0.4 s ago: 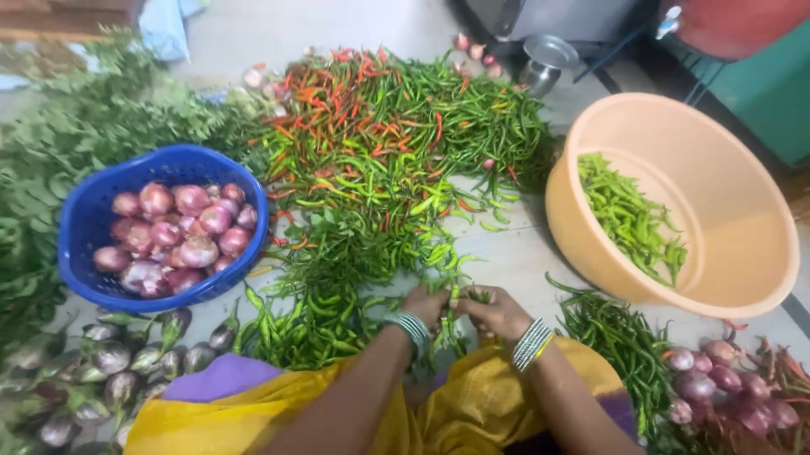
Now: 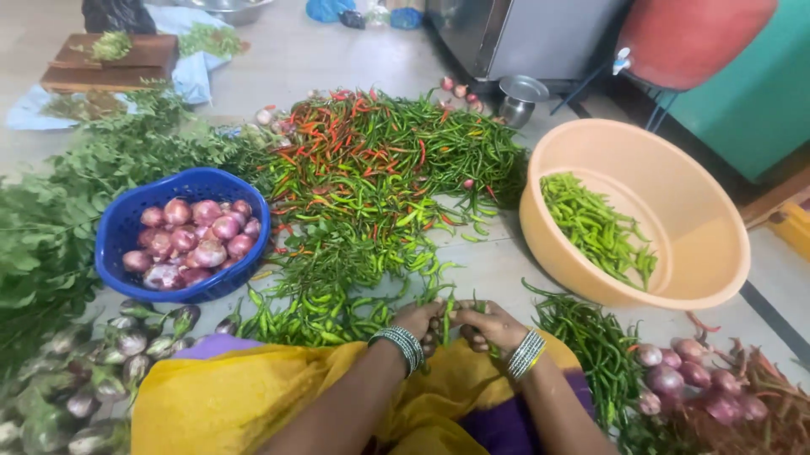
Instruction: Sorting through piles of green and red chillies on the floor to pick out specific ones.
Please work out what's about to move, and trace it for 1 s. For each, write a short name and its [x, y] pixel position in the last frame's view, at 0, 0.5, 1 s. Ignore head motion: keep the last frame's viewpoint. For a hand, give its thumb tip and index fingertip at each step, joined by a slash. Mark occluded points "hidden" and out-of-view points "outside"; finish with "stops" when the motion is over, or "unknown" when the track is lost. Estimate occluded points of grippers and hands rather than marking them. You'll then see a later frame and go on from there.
small bunch of green chillies: [447, 316] [559, 61] [505, 256]
small bunch of green chillies: [478, 308] [653, 65] [553, 255]
left hand: [439, 296]/[436, 316] [577, 72]/[564, 83] [511, 231]/[526, 241]
right hand: [459, 313]/[450, 316] [641, 75]/[651, 65] [533, 242]/[530, 255]

